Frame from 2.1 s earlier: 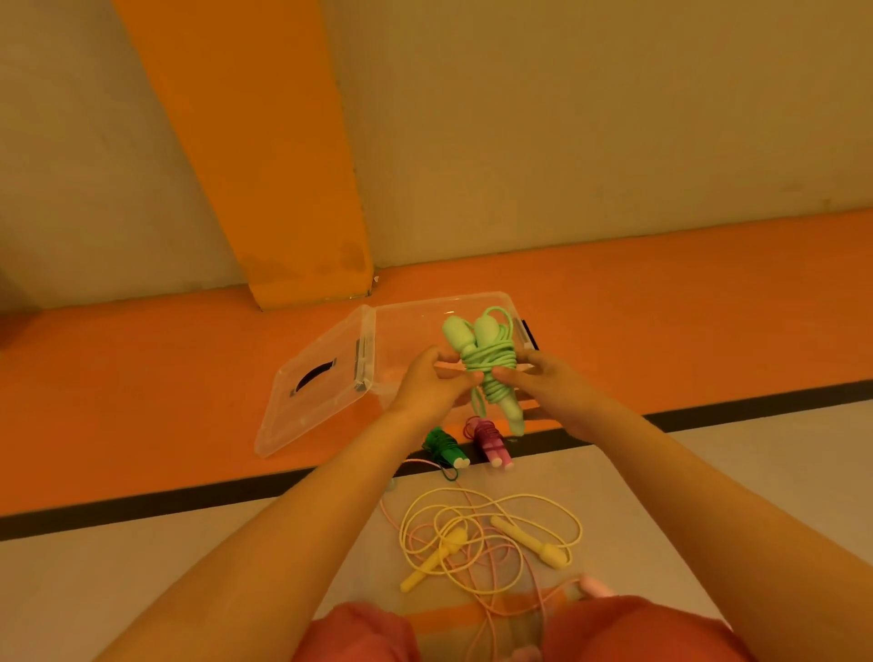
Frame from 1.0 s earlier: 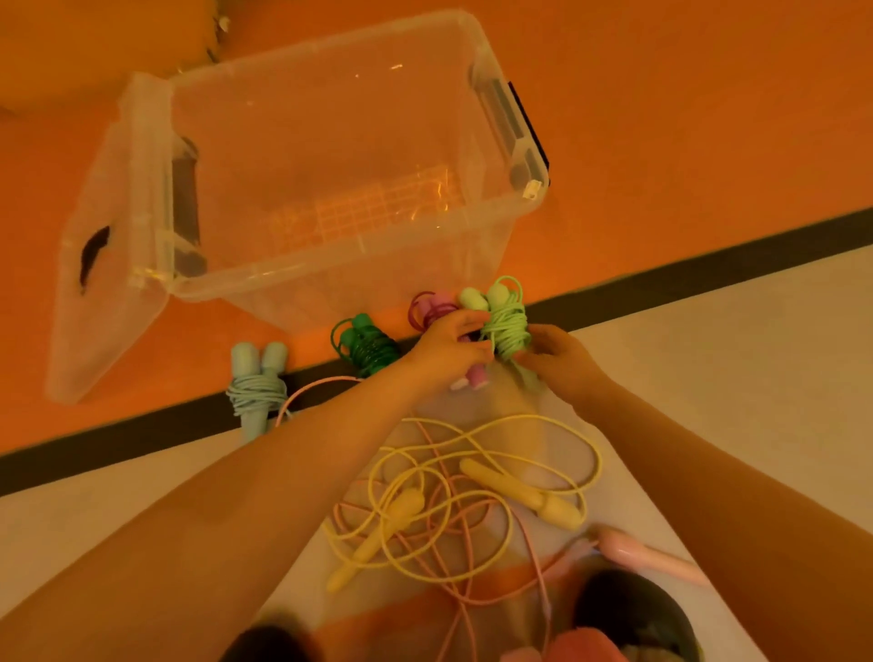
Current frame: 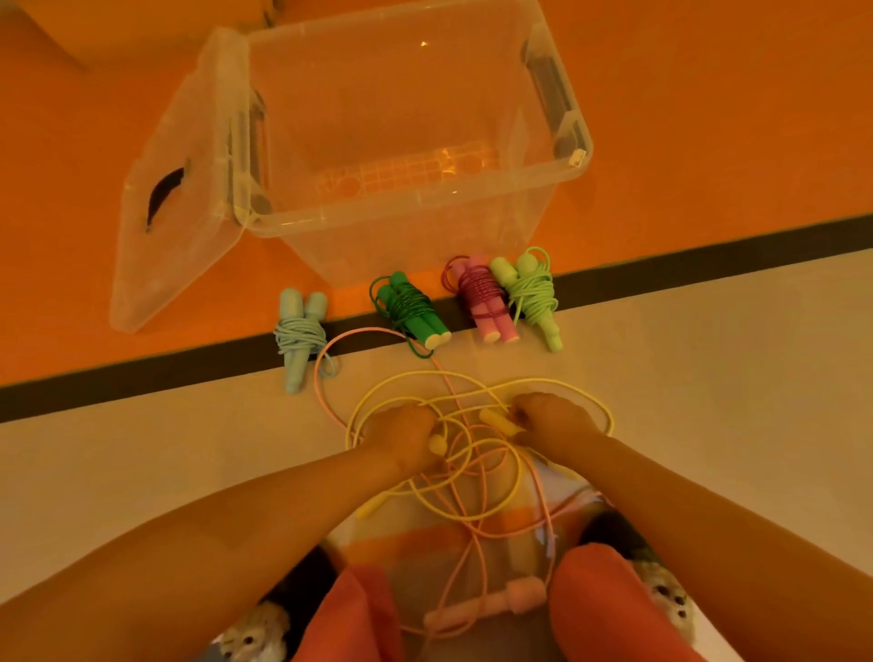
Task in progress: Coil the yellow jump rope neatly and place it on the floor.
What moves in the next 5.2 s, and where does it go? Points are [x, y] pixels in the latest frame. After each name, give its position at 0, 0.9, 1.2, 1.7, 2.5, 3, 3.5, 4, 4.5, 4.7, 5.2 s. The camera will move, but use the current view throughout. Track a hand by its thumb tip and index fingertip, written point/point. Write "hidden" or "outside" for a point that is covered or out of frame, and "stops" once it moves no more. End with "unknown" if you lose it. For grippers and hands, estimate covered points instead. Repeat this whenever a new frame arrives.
yellow jump rope: [468, 437] [545, 336] hidden hidden hidden hidden hidden hidden hidden hidden hidden
left hand: [445, 452]/[431, 436] [533, 156]/[577, 190] unknown
right hand: [509, 431]/[520, 426] [677, 188]/[605, 80] unknown

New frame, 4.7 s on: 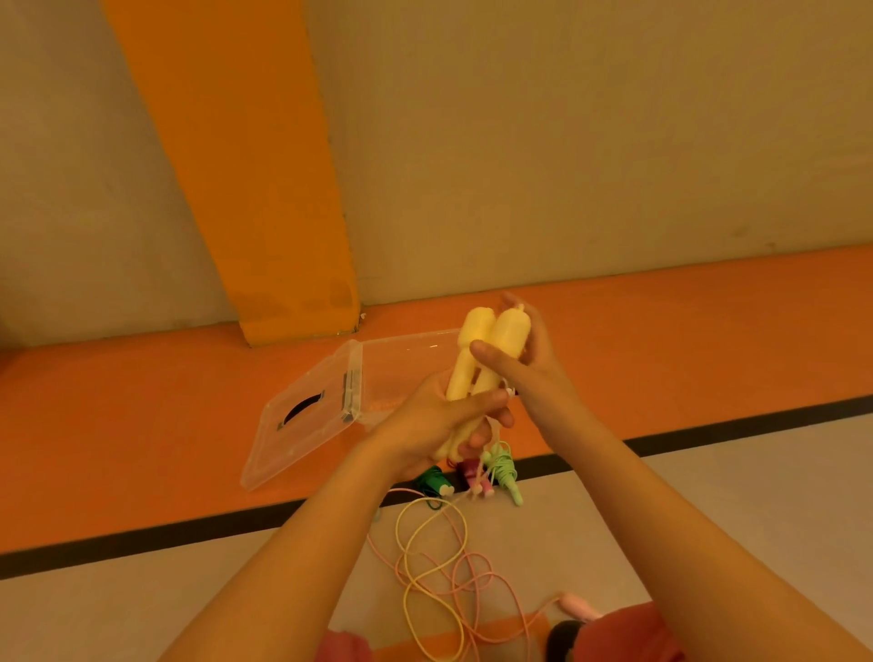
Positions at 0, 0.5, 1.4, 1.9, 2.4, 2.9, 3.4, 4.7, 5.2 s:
yellow jump rope: [477, 371] [499, 359] [405, 319] [436, 366] [475, 418] [510, 411] [476, 355] [510, 485] [519, 488]
left hand: [515, 392]/[508, 391] [513, 393]/[516, 385] [428, 331]/[435, 340] [433, 392]/[439, 364] [479, 442]/[484, 423] [502, 452]/[518, 426] [482, 387]/[475, 334] [523, 509]/[499, 496] [513, 493]/[496, 497]
right hand: [471, 344]/[493, 298] [496, 319]/[503, 322] [444, 378]/[447, 425] [460, 381]/[461, 380] [480, 390]/[483, 372] [538, 370]/[526, 372] [496, 396]/[491, 399] [484, 416]/[479, 408] [495, 415]/[498, 416]

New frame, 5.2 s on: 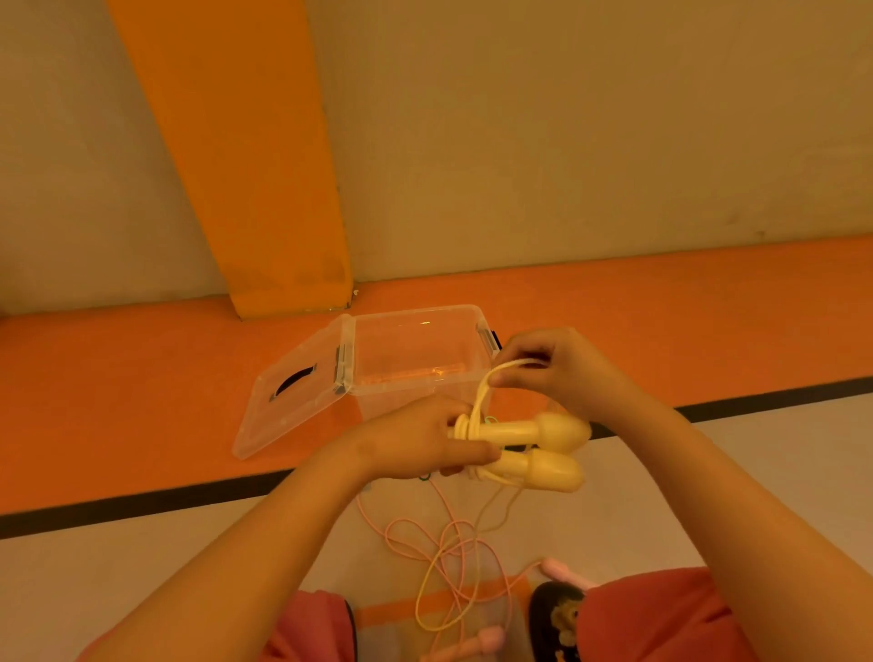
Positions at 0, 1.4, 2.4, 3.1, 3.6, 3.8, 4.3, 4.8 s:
yellow jump rope: [507, 448] [499, 441] [484, 368] [439, 318] [393, 324] [431, 350] [489, 420] [485, 365]
left hand: [501, 453]/[485, 456] [485, 400]/[496, 438] [461, 384]/[468, 395] [421, 331]/[441, 343] [391, 336]/[381, 332] [430, 366]/[408, 356] [518, 425]/[489, 410] [466, 370]/[481, 365]
right hand: [487, 379]/[490, 380] [482, 379]/[484, 378] [545, 340]/[535, 348] [476, 370]/[478, 379] [483, 364]/[482, 361] [474, 366]/[467, 360] [487, 373]/[486, 370] [546, 336]/[548, 356]

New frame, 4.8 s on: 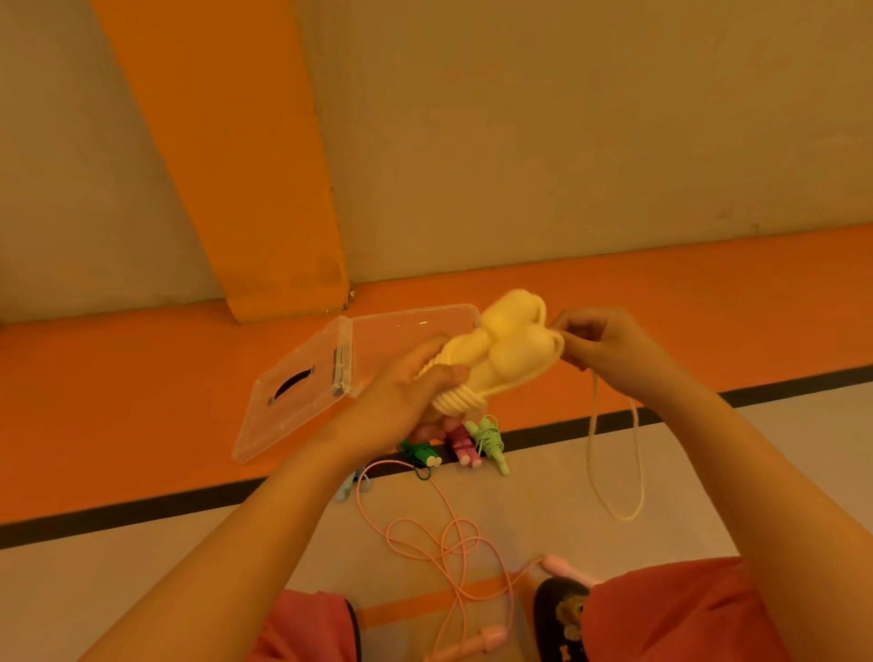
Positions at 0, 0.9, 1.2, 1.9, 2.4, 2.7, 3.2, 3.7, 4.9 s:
yellow jump rope: [480, 366] [459, 391] [482, 427] [447, 340] [418, 332] [456, 381] [486, 448] [456, 344] [434, 373]
left hand: [462, 371]/[476, 365] [468, 404]/[462, 390] [497, 436]/[475, 424] [437, 341]/[451, 348] [408, 331]/[417, 335] [469, 403]/[461, 372] [505, 454]/[489, 433] [447, 322]/[465, 325] [445, 375]/[436, 381]
right hand: [541, 335]/[543, 355] [474, 385]/[476, 373] [469, 412]/[478, 403] [522, 342]/[514, 348] [500, 363]/[488, 351] [488, 390]/[487, 384] [483, 430]/[502, 410] [515, 348]/[507, 362] [527, 316]/[500, 320]

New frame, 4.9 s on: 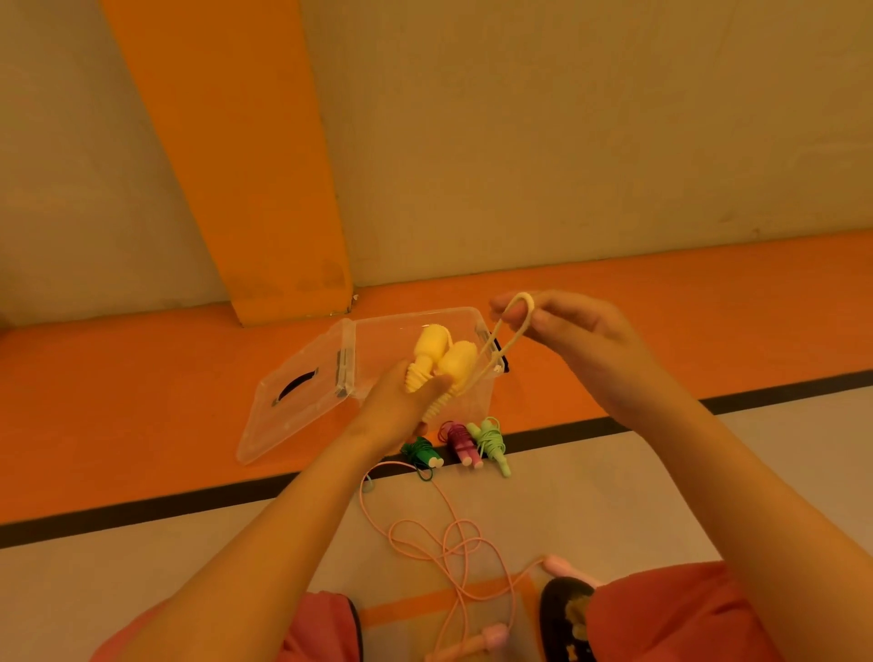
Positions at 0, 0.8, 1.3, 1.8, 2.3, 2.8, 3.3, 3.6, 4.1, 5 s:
yellow jump rope: [436, 371] [511, 461] [455, 356] [456, 353] [451, 360] [459, 369] [449, 361] [456, 372] [474, 395] [435, 363]
left hand: [447, 374]/[439, 380] [536, 472]/[514, 452] [451, 318]/[490, 357] [441, 318]/[462, 328] [458, 327]/[473, 334] [457, 320]/[484, 348] [453, 316]/[479, 342] [482, 346]/[486, 367] [510, 388]/[506, 361] [436, 316]/[458, 342]
right hand: [526, 315]/[500, 319] [469, 363]/[461, 361] [495, 340]/[498, 355] [466, 347]/[497, 344] [470, 344]/[476, 334] [463, 333]/[468, 311] [517, 292]/[515, 276] [517, 296]/[509, 282] [519, 290]/[517, 272] [507, 304]/[504, 290]

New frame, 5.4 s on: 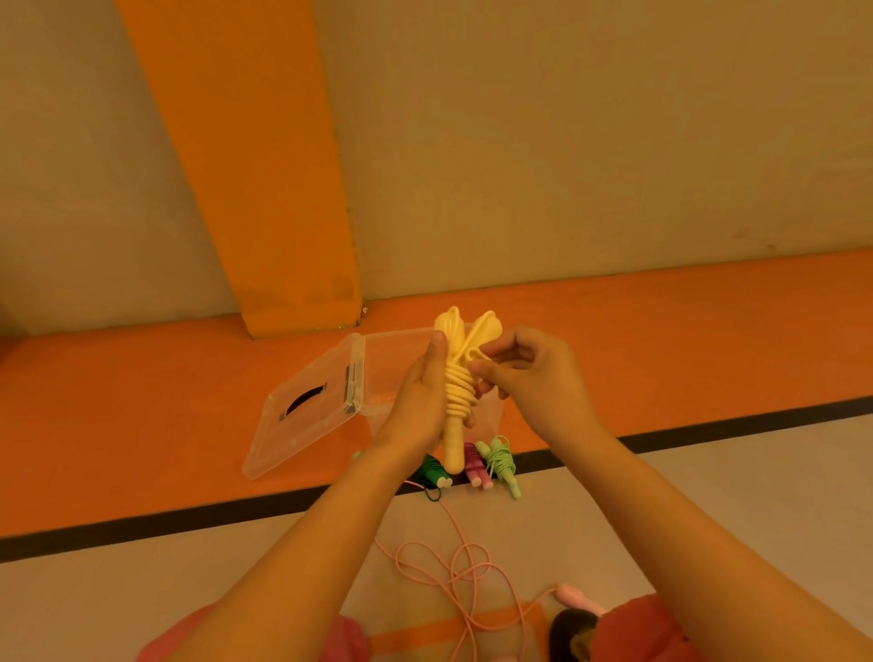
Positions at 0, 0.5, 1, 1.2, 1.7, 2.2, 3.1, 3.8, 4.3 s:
yellow jump rope: [460, 382] [459, 370] [460, 338] [465, 329] [465, 313] [459, 328] [404, 346] [408, 358] [443, 372]
left hand: [442, 331]/[477, 356] [466, 334]/[469, 341] [476, 328]/[464, 323] [474, 316]/[465, 323] [464, 290]/[456, 309] [457, 301]/[451, 327] [399, 319]/[387, 338] [404, 322]/[412, 368] [445, 337]/[450, 384]
right hand: [469, 366]/[483, 359] [480, 335]/[483, 327] [469, 317]/[483, 316] [477, 314]/[490, 301] [482, 298]/[507, 293] [465, 308]/[488, 311] [491, 291]/[484, 301] [477, 296]/[467, 289] [457, 346]/[462, 337]

